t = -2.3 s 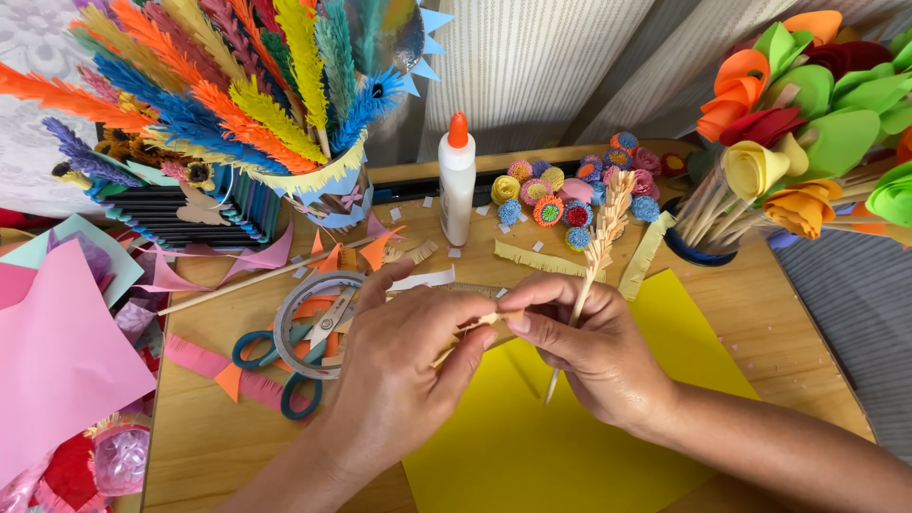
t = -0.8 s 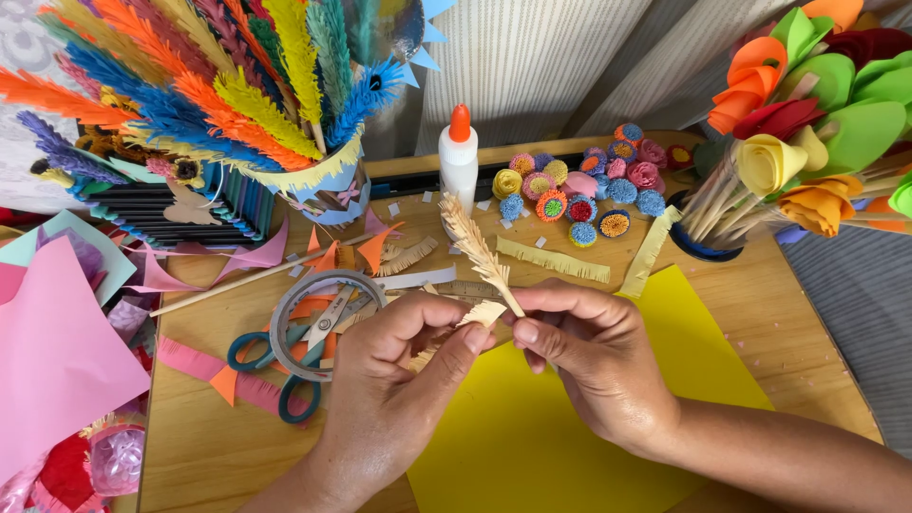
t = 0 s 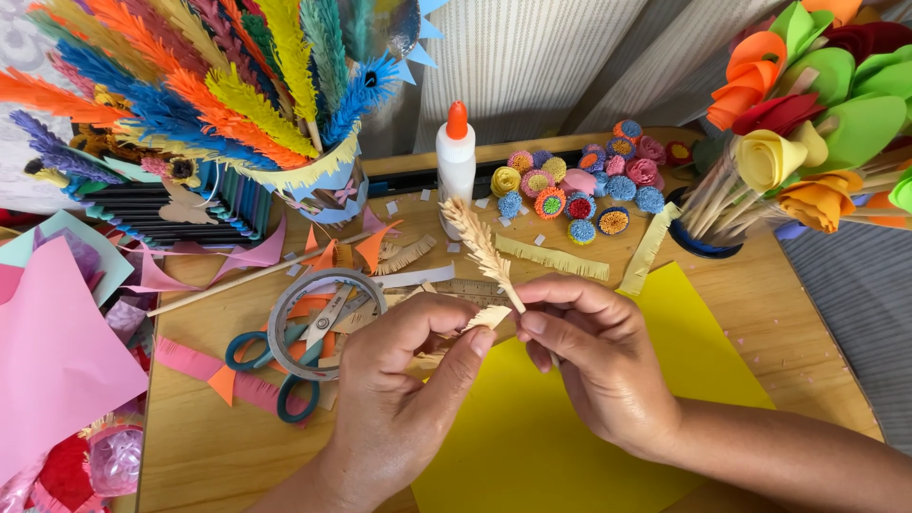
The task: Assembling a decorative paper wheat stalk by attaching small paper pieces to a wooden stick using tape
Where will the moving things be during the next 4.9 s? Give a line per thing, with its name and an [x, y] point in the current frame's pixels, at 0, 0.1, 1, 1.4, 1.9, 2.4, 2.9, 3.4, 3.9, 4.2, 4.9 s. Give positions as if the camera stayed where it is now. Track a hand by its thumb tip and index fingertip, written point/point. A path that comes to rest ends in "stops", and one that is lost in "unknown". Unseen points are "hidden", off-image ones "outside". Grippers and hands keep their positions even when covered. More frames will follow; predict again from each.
paper wheat stalk on wooden stick: [499, 278] [497, 281] [493, 291] [490, 292] [488, 293] [487, 293] [487, 292] [492, 289] [564, 225] [605, 193] [573, 198]
fringed beige paper strip: [484, 319] [484, 316] [485, 321] [484, 317] [481, 317] [480, 317] [480, 317] [495, 325] [567, 254] [609, 214] [585, 212]
left hand: [485, 333]/[481, 336] [486, 332]/[488, 325] [487, 337]/[486, 334] [485, 337]/[481, 339] [485, 334]/[485, 334] [484, 332]/[484, 333] [487, 333]/[486, 330] [522, 349]/[490, 319] [582, 281]/[557, 269] [610, 234]/[590, 241] [580, 224]/[569, 235]
right hand: [529, 325]/[518, 296] [523, 326]/[514, 297] [522, 339]/[525, 319] [521, 342]/[517, 317] [518, 345]/[513, 317] [518, 344]/[514, 316] [518, 344]/[509, 310] [525, 341]/[510, 307] [571, 281]/[578, 233] [593, 251]/[617, 202] [583, 262]/[588, 219]

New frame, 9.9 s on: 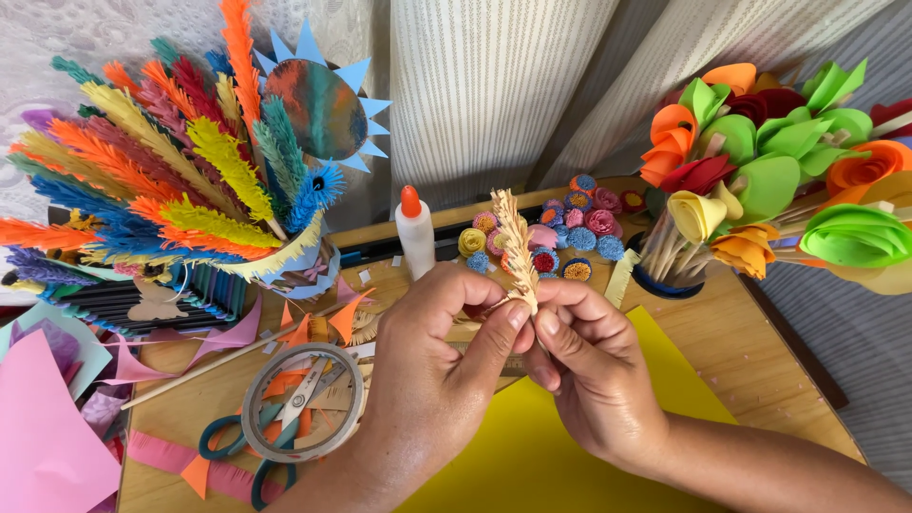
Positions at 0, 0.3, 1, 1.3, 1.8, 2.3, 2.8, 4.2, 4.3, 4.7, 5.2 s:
right hand: [546, 321]/[529, 296] [542, 328]/[535, 298] [542, 335]/[536, 293] [545, 334]/[534, 294] [543, 330]/[544, 292] [538, 336]/[542, 307] [540, 332]/[541, 300] [544, 330]/[534, 296] [546, 331]/[538, 297] [538, 342]/[538, 306] [542, 344]/[539, 308]

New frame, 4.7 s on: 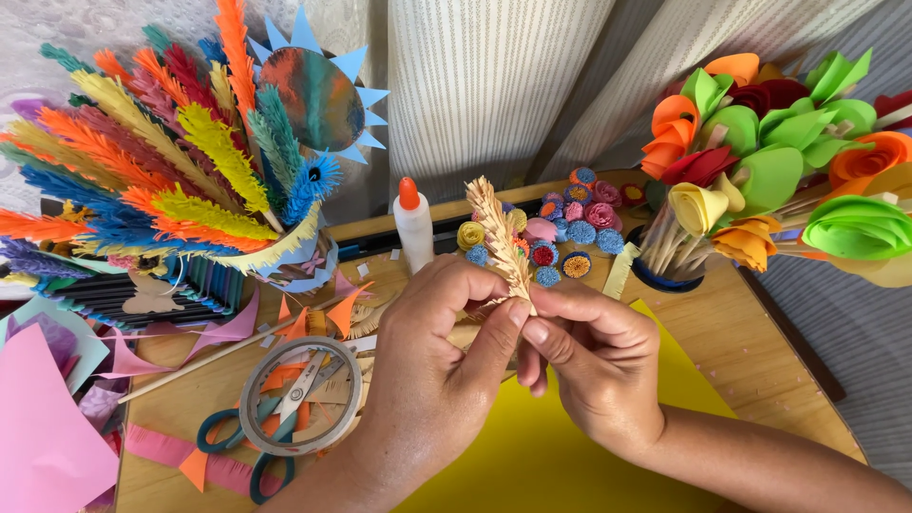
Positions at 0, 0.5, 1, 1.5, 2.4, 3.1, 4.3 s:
left hand: [520, 302]/[510, 311] [524, 301]/[504, 328] [517, 298]/[499, 314] [515, 295]/[503, 308] [514, 298]/[498, 309] [517, 300]/[507, 310] [522, 304]/[510, 312]
right hand: [537, 333]/[536, 296] [540, 335]/[538, 299] [532, 339]/[531, 292] [534, 324]/[529, 276] [540, 327]/[531, 295] [548, 321]/[539, 284] [539, 331]/[532, 291]

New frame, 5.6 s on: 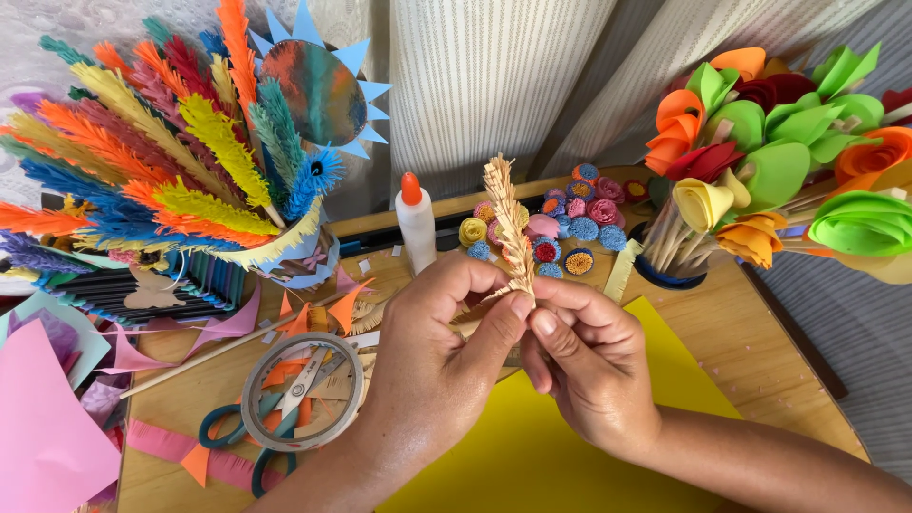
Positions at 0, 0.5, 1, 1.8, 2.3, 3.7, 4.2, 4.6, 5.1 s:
right hand: [541, 322]/[529, 282] [532, 332]/[529, 285] [541, 318]/[538, 284] [545, 318]/[534, 283] [534, 330]/[540, 293] [548, 320]/[550, 300] [532, 331]/[543, 301] stops

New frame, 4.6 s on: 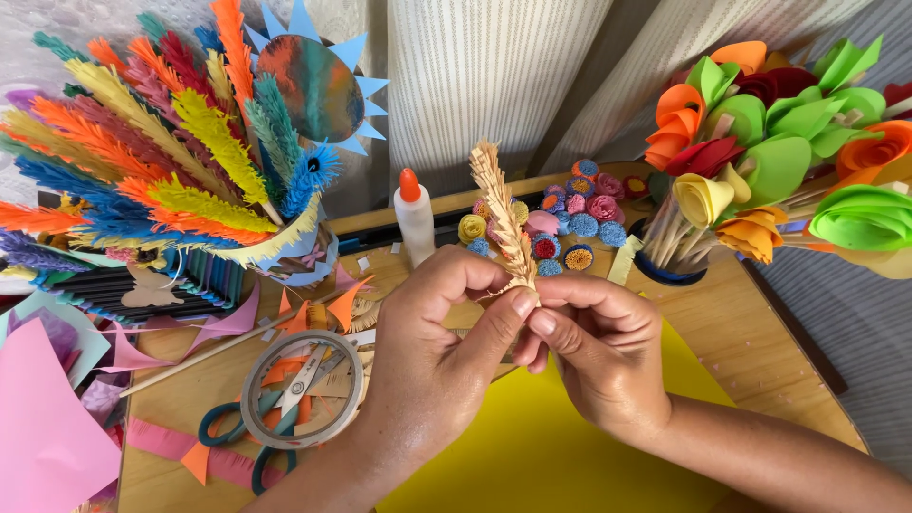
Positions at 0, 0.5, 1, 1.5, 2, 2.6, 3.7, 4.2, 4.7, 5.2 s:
paper wheat stalk on wooden stick: [523, 265] [520, 263] [521, 267] [530, 260] [526, 262] [520, 252] [494, 278] [481, 304] [481, 321] [475, 315]
fringed beige paper strip: [512, 285] [510, 286] [510, 293] [519, 280] [518, 283] [528, 278] hidden hidden [497, 313] [495, 310]
left hand: [528, 291]/[506, 312] [532, 292]/[512, 314] [537, 297]/[509, 313] [533, 289]/[520, 309] [531, 290]/[520, 312] [518, 290]/[517, 292] [410, 334]/[402, 352] [381, 370]/[398, 350] [464, 394]/[469, 398] [516, 457]/[522, 433]
right hand: [540, 323]/[532, 291] [542, 318]/[538, 293] [540, 331]/[542, 300] [543, 313]/[540, 283] [546, 320]/[542, 282] [544, 303]/[540, 263] [513, 299]/[506, 276] [506, 334]/[503, 304] [510, 354]/[491, 321] [498, 354]/[488, 331]

